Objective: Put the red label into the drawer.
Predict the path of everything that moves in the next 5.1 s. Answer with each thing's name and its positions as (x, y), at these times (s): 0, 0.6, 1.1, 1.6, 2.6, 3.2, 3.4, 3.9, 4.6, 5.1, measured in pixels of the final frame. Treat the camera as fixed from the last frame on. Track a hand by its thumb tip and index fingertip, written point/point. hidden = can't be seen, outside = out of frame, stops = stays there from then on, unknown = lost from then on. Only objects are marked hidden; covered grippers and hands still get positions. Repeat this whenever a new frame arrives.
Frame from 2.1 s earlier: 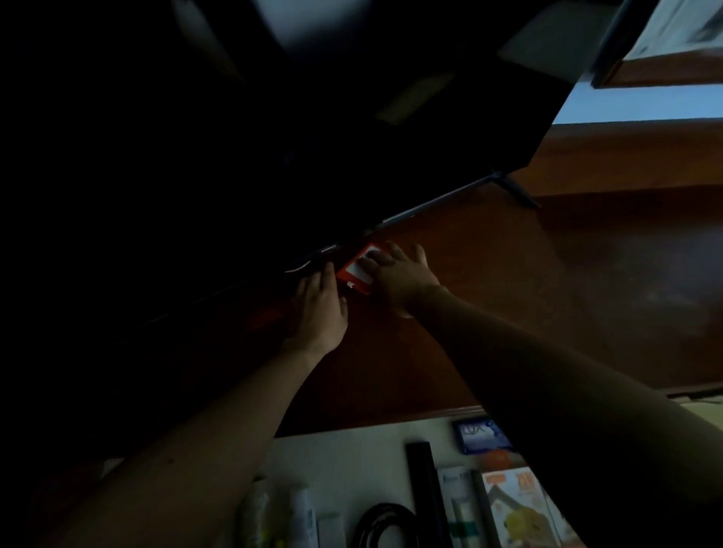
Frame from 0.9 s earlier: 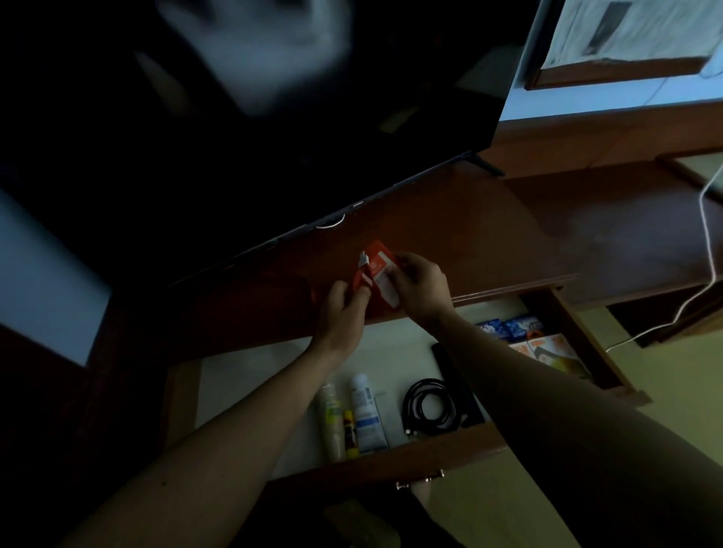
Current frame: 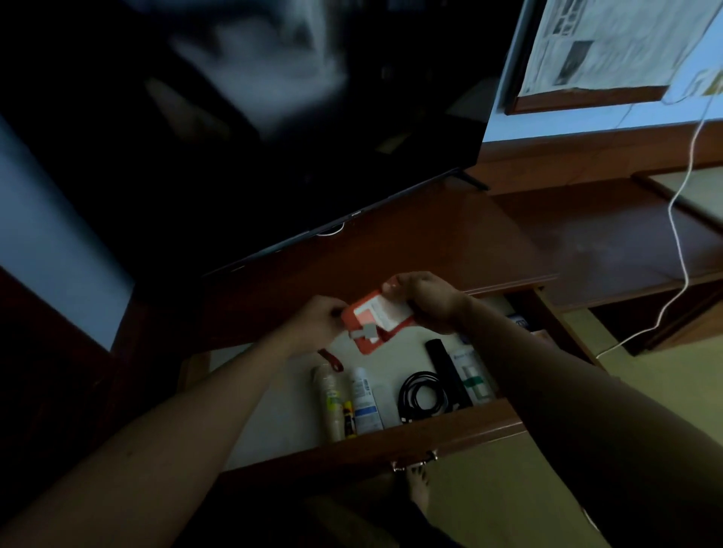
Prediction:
red label tag with strap: (376, 318) (394, 302) (387, 322) (403, 296) (378, 305) (384, 343) (395, 355) (416, 355) (402, 356) (403, 363)
left hand: (357, 321)/(359, 327) (377, 306)/(379, 324) (366, 322)/(369, 336) (384, 291)/(384, 315) (371, 303)/(361, 281) (373, 339)/(369, 319) (381, 361)/(371, 342) (415, 398)/(385, 378) (407, 400)/(380, 384) (405, 402)/(382, 389)
right hand: (385, 288)/(379, 298) (407, 288)/(407, 291) (399, 298)/(391, 302) (416, 278)/(419, 280) (386, 312)/(370, 325) (394, 329)/(389, 324) (405, 341)/(400, 336) (419, 341)/(413, 338) (398, 344)/(391, 344) (404, 352)/(398, 350)

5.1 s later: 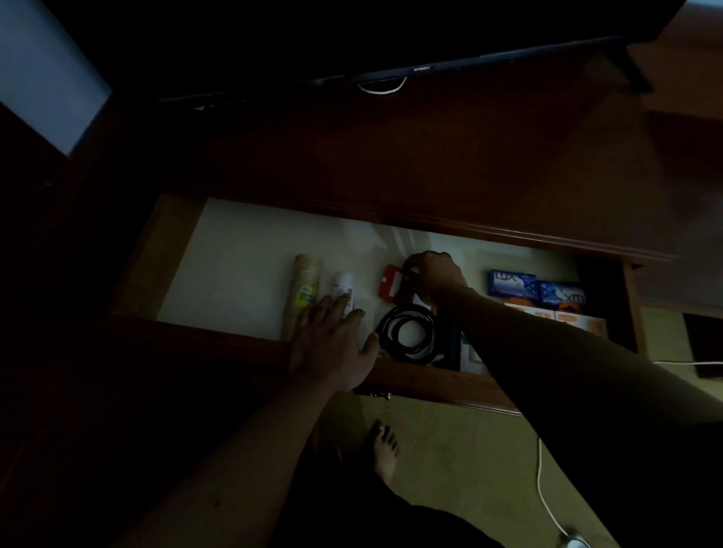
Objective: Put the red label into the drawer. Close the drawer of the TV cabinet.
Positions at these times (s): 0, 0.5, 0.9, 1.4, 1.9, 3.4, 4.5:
red label tag with strap: (401, 288) (403, 288) (408, 295) (413, 304) (413, 304) (413, 304) hidden
wooden TV cabinet drawer: (371, 307) (371, 307) (371, 307) (371, 307) (374, 312) (379, 276) (394, 251)
left hand: (375, 333)/(361, 307) (374, 334)/(360, 313) (372, 333)/(362, 314) (379, 361)/(371, 337) (356, 382)/(364, 335) (361, 304)/(374, 247) (368, 267)/(380, 192)
right hand: (409, 276)/(405, 272) (412, 275)/(414, 264) (435, 300)/(431, 299) (429, 365)/(431, 370) (426, 400)/(433, 355) (429, 324)/(453, 246) (439, 279)/(466, 212)

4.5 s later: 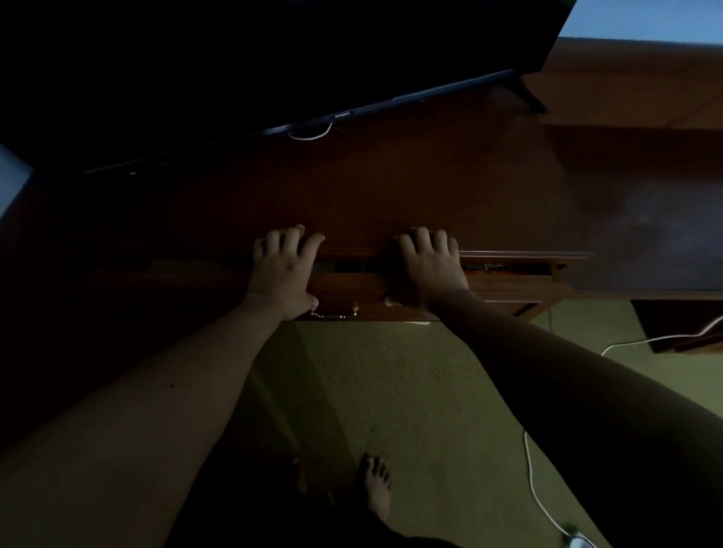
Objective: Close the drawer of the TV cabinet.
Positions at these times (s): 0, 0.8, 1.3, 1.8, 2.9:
wooden TV cabinet drawer: (341, 285) (343, 282) (344, 274) (344, 273) (336, 266)
left hand: (318, 304)/(318, 232) (318, 289)/(317, 217) (315, 279)/(315, 219) (312, 276)/(312, 223) (307, 273)/(316, 220)
right hand: (387, 306)/(402, 239) (381, 291)/(398, 217) (381, 277)/(399, 217) (383, 272)/(401, 221) (395, 271)/(396, 216)

